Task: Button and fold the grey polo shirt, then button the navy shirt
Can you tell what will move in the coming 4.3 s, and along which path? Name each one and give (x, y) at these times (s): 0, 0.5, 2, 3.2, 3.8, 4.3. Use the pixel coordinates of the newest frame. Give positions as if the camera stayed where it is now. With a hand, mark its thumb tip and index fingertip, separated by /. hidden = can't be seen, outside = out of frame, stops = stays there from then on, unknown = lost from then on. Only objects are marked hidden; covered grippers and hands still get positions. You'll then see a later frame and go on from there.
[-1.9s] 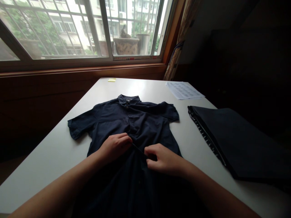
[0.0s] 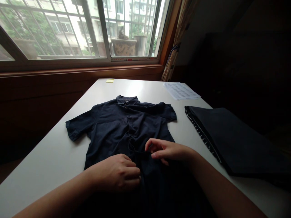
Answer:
left hand: (139, 182)/(131, 184) (136, 166)/(138, 168) (134, 159)/(137, 161) (136, 167)/(137, 168) stops
right hand: (152, 158)/(147, 151) (151, 158)/(146, 148) (152, 161)/(149, 153) (145, 158)/(149, 148) (147, 167)/(144, 158) (148, 166)/(144, 159)

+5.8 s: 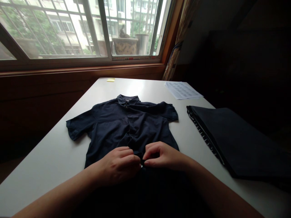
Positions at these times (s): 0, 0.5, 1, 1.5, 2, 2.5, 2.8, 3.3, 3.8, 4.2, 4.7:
left hand: (137, 168)/(139, 166) (137, 167)/(139, 165) (136, 166)/(138, 164) (137, 166)/(137, 165) (137, 166)/(137, 166) (138, 165)/(140, 163) (137, 166)/(136, 166) (136, 166)/(134, 168) (137, 168)/(135, 170) (137, 169)/(135, 172) (136, 167)/(133, 172)
right hand: (145, 166)/(144, 164) (145, 165)/(143, 164) (145, 159)/(142, 162) (145, 165)/(141, 163) (144, 164)/(140, 163) (144, 165)/(141, 164) (143, 167)/(141, 164) (143, 168)/(141, 165) (144, 172)/(142, 167) stops

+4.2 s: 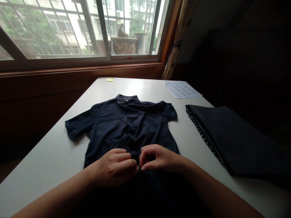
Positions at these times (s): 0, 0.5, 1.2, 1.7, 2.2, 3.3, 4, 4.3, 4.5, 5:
left hand: (136, 169)/(133, 172) (135, 167)/(132, 172) (135, 168)/(132, 172) (134, 168)/(131, 171) (134, 168)/(132, 171) (127, 159)/(136, 160) (124, 152)/(133, 151) (124, 151)/(132, 151) (124, 150)/(132, 151) (123, 147)/(132, 148)
right hand: (143, 173)/(141, 168) (142, 173)/(142, 169) (142, 176)/(140, 169) (143, 175)/(141, 169) (143, 174)/(141, 170) (147, 166)/(145, 152) (148, 167)/(148, 167) (148, 169)/(150, 174) (149, 171)/(151, 176) (148, 171)/(151, 177)

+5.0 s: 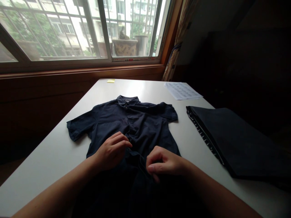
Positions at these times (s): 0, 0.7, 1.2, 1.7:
left hand: (124, 148)/(133, 149) (126, 142)/(127, 128) (120, 135)/(123, 127) (118, 133)/(118, 125)
right hand: (149, 171)/(152, 177) (158, 184)/(159, 178) outside (149, 142)/(147, 143)

